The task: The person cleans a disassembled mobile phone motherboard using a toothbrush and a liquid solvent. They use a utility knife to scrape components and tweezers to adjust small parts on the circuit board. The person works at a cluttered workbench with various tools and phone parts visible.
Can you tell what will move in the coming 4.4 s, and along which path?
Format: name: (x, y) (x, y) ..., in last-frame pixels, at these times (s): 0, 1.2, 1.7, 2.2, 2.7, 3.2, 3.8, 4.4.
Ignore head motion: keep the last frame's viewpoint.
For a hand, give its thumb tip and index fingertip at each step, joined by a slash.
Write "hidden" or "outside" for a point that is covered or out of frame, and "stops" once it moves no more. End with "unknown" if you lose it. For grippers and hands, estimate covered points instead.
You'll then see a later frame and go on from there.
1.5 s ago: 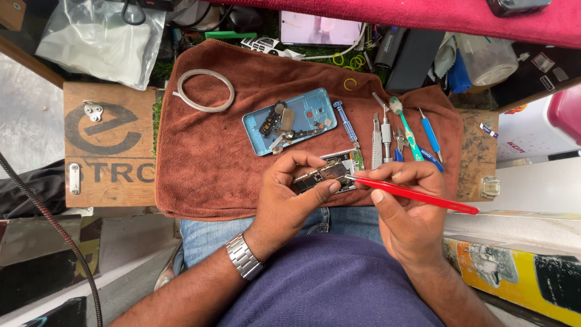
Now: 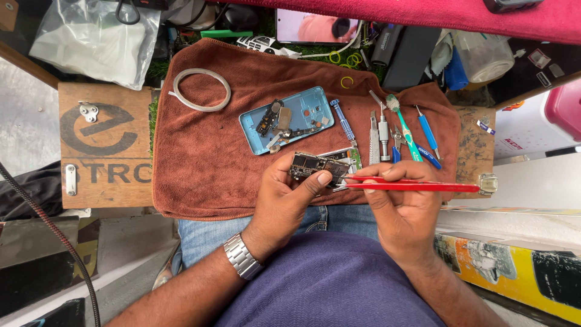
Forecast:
phone motherboard: (320, 169) (320, 172) (311, 171) (305, 163) (306, 170) (319, 176) stops
red tweezers: (410, 185) (412, 189) (401, 188) (381, 185) (375, 187) (403, 196) (405, 190) (404, 188)
left hand: (327, 174)/(325, 166) (327, 176)/(332, 173) (319, 173)/(320, 173) (312, 162)/(309, 156) (312, 173)/(312, 163) (323, 181)/(326, 178) stops
right hand: (372, 184)/(385, 172) (373, 188)/(389, 178) (364, 189)/(380, 179) (355, 182)/(367, 174) (351, 182)/(360, 175) (369, 194)/(380, 185) (369, 187)/(380, 178) (370, 186)/(383, 178)

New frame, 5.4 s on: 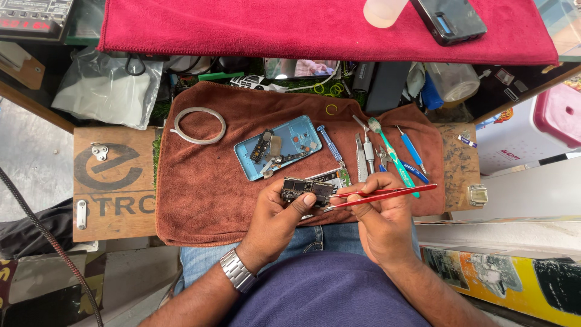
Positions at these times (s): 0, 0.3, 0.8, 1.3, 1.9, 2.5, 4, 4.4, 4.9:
red tweezers: (382, 195) (387, 193) (381, 201) (378, 194) (379, 199) (377, 200) (367, 192) (372, 192) (371, 199)
left hand: (312, 196)/(315, 192) (311, 191)/(315, 187) (306, 189)/(311, 185) (309, 194)/(313, 192) (306, 188)/(309, 184) (309, 194)/(309, 191) (312, 195)/(313, 192) (307, 189)/(298, 168) (307, 190)/(298, 173)
right hand: (353, 198)/(364, 189) (358, 198)/(369, 188) (349, 198)/(359, 191) (354, 200)/(364, 189) (349, 199)/(356, 191) (348, 201)/(356, 194) (352, 197)/(358, 190) (346, 196)/(355, 187) (340, 201)/(343, 194)

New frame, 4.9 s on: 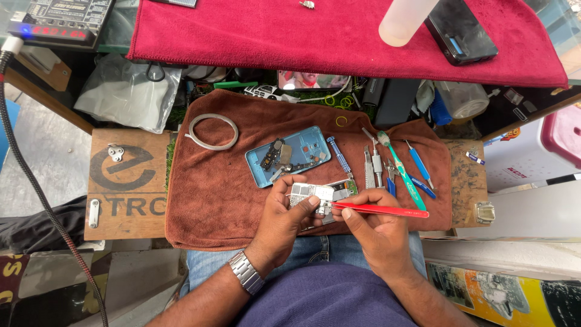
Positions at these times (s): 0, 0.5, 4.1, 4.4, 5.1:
phone motherboard: (312, 198) (310, 198) hidden hidden (303, 229)
red tweezers: (379, 210) (377, 216) hidden hidden (353, 211)

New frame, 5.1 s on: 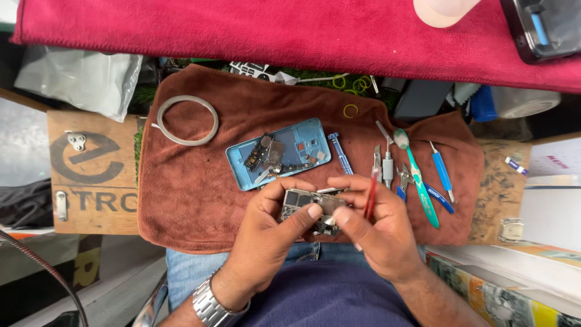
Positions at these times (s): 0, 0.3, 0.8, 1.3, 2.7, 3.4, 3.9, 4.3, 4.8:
phone motherboard: (313, 210) (308, 225) (298, 237) (298, 250) (291, 228) (294, 226) (294, 226) (290, 225) (290, 229)
red tweezers: (371, 193) (444, 235) (398, 323) outside (367, 314) (362, 311) (359, 307) (361, 305) (360, 310)
left hand: (315, 209)/(313, 191) (305, 213)/(301, 208) (295, 228)/(292, 216) (300, 247)/(301, 228) (300, 222)/(299, 208) (296, 217)/(301, 205) (295, 214)/(301, 206) (297, 217)/(298, 206) (298, 221)/(298, 214)
right hand: (348, 213)/(338, 190) (459, 215)/(399, 225) (359, 297)/(357, 269) (344, 293)/(342, 273) (332, 281)/(330, 265) (329, 281)/(326, 263) stops

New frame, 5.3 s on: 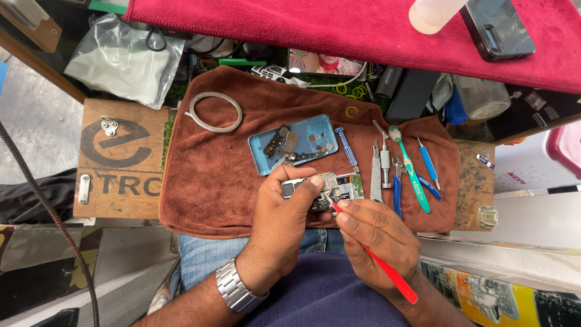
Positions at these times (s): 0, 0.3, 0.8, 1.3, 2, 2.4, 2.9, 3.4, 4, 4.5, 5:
red tweezers: (371, 252) (370, 249) (376, 247) (377, 249) (379, 249) (380, 248) (383, 243) (381, 244) (370, 249) (378, 243) (374, 243)
left hand: (316, 179)/(314, 174) (316, 179)/(314, 174) (322, 181)/(319, 176) (319, 178)/(318, 174) (319, 184)/(317, 178) (322, 185)/(321, 180) (319, 180)/(323, 179) (321, 179)/(326, 170) stops
right hand: (341, 229)/(343, 214) (342, 227)/(343, 213) (348, 226)/(347, 211) (350, 226)/(349, 211) (348, 226)/(347, 211) (348, 227)/(347, 213) (352, 225)/(351, 210) (348, 221)/(348, 208) (341, 223)/(341, 213) (351, 221)/(350, 207) (346, 220)/(348, 207)

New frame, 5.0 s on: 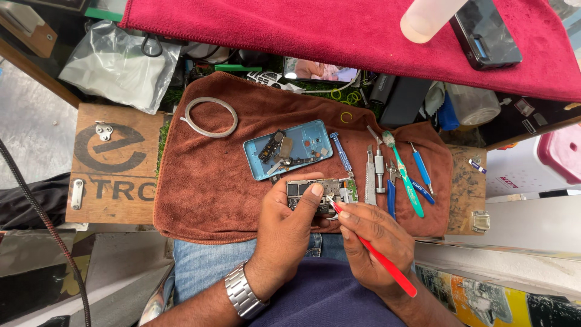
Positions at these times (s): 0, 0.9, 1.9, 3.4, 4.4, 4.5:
phone motherboard: (313, 195) (313, 196) (314, 195) (325, 200) (319, 197) (320, 195)
red tweezers: (371, 248) (371, 253) (373, 248) (383, 248) (366, 228) (365, 226)
left hand: (317, 186)/(322, 178) (317, 186)/(322, 180) (316, 187)/(323, 179) (328, 197)/(331, 184) (323, 194)/(325, 184) (323, 194)/(329, 182)
right hand: (343, 226)/(344, 212) (340, 229)/(342, 217) (345, 228)/(346, 215) (356, 220)/(358, 212) (343, 208)/(345, 194) (340, 210)/(343, 195)

